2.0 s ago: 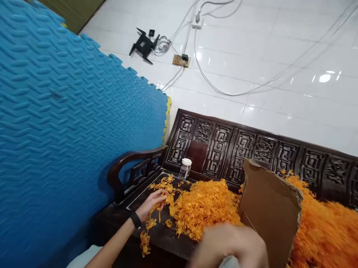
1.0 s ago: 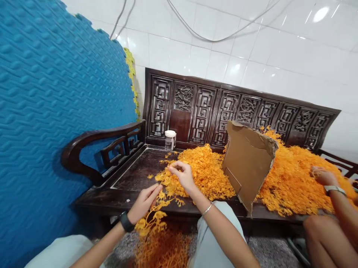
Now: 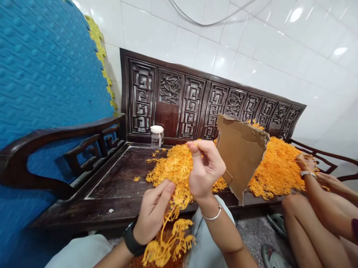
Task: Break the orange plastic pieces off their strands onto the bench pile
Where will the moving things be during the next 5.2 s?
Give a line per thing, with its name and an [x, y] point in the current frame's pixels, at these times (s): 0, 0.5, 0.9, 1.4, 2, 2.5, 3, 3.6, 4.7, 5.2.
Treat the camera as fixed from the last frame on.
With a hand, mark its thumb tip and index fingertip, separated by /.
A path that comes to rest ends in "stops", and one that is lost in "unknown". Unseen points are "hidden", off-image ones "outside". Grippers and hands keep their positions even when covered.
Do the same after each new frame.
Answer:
orange plastic branching strand: [171, 220] [179, 240] [179, 249] [159, 232] [159, 220] [154, 221] [152, 224] [150, 232] outside outside
small orange plastic piece: hidden [336, 88] [251, 105] hidden hidden hidden hidden hidden hidden hidden
left hand: [174, 185]/[168, 205] [188, 229]/[183, 245] [184, 243]/[175, 257] [165, 205]/[156, 219] [159, 199]/[159, 203] [160, 205]/[158, 211] [158, 204]/[151, 220] [154, 201]/[146, 220] [174, 241]/[161, 260] [177, 240]/[166, 256]
right hand: [197, 145]/[189, 148] [334, 89]/[293, 80] [260, 103]/[269, 93] [183, 149]/[181, 148] [180, 156]/[177, 156] [153, 201]/[152, 194] [148, 198]/[154, 196] [148, 181]/[153, 188] unknown

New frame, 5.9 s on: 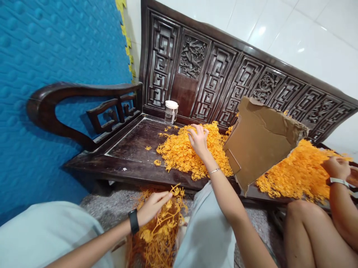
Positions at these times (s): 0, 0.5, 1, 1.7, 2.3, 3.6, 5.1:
orange plastic branching strand: [164, 218] [154, 190] [156, 191] [154, 204] [158, 238] [161, 209] [157, 206]
left hand: [173, 194]/[165, 204] [156, 172]/[159, 174] [155, 172]/[155, 180] [158, 174]/[150, 190] [170, 210]/[159, 226] [164, 186]/[166, 188] [158, 183]/[159, 183]
right hand: [190, 134]/[187, 132] [165, 159]/[163, 158] [158, 173]/[161, 175] [162, 165]/[165, 170] [202, 130]/[200, 134] [190, 135]/[186, 133] [162, 177]/[161, 178]

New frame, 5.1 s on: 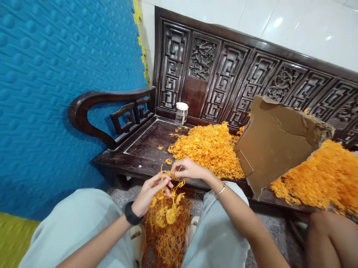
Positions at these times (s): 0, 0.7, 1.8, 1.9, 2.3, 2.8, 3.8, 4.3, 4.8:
orange plastic branching strand: [169, 201] [164, 208] [166, 197] [166, 197] [160, 211] [152, 214] [154, 214] [155, 213] [157, 213]
left hand: [170, 180]/[170, 180] [171, 175]/[162, 189] [169, 158]/[164, 171] [169, 159]/[163, 173] [169, 188]/[154, 206] [165, 184]/[153, 202] [165, 182]/[155, 203] stops
right hand: [173, 175]/[173, 176] [169, 174]/[175, 175] [168, 159]/[172, 164] [173, 155]/[176, 161] [223, 138]/[224, 146] [207, 136]/[208, 139] [199, 132]/[200, 126] [201, 131]/[201, 122] [204, 132]/[202, 131]

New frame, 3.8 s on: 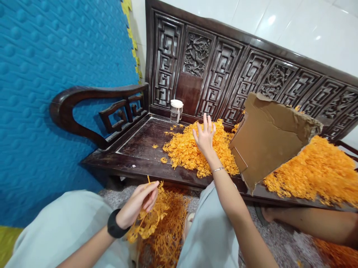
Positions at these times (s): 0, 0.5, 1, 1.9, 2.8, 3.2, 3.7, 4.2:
orange plastic branching strand: [148, 214] [149, 214] [151, 214] [151, 214] [151, 211] [154, 207] [158, 200] [163, 192]
left hand: [159, 182]/[149, 203] [160, 181]/[150, 202] [161, 182]/[152, 202] [162, 181]/[153, 200] [159, 176]/[161, 188] [152, 170]/[161, 166] [146, 168]/[157, 162] [151, 173]/[153, 174]
right hand: [194, 130]/[195, 124] [196, 128]/[195, 120] [199, 129]/[197, 129] [203, 132]/[198, 132] [170, 156]/[175, 155] [164, 171]/[172, 174] [159, 187]/[162, 183] [162, 177]/[165, 173]

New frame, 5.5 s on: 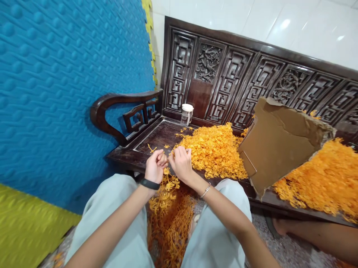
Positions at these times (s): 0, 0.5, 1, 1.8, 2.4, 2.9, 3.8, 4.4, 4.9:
orange plastic branching strand: [165, 188] [171, 190] [186, 194] [176, 192] [171, 193] [166, 195] [170, 197] [172, 194] [165, 212]
left hand: [164, 150]/[158, 159] [171, 157]/[164, 167] [178, 168]/[185, 170] [168, 160]/[174, 151] [173, 160]/[181, 156] [177, 165]/[176, 169] [178, 164]/[170, 176] [170, 152]/[167, 164] [166, 173]/[159, 188]
right hand: [172, 153]/[173, 157] [194, 137]/[192, 140] [208, 130]/[206, 131] [175, 164]/[177, 167] [174, 175]/[174, 170] [175, 175]/[177, 169] [180, 170]/[181, 170] [174, 156]/[175, 160] [218, 132]/[218, 132]

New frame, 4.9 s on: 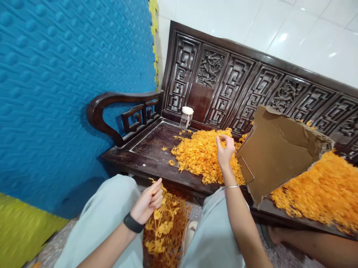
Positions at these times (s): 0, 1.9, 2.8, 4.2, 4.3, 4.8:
orange plastic branching strand: [161, 220] [154, 213] [172, 197] [174, 195] [174, 195] [175, 192]
left hand: [163, 178]/[155, 193] [147, 166]/[162, 160] [150, 169]/[161, 170] [172, 187]/[175, 182] [172, 187]/[175, 182] [168, 182]/[174, 180]
right hand: [218, 137]/[219, 137] [170, 191]/[172, 188] [169, 177]/[169, 175] [180, 159]/[180, 159] [183, 157]/[183, 155] [193, 150]/[194, 149]

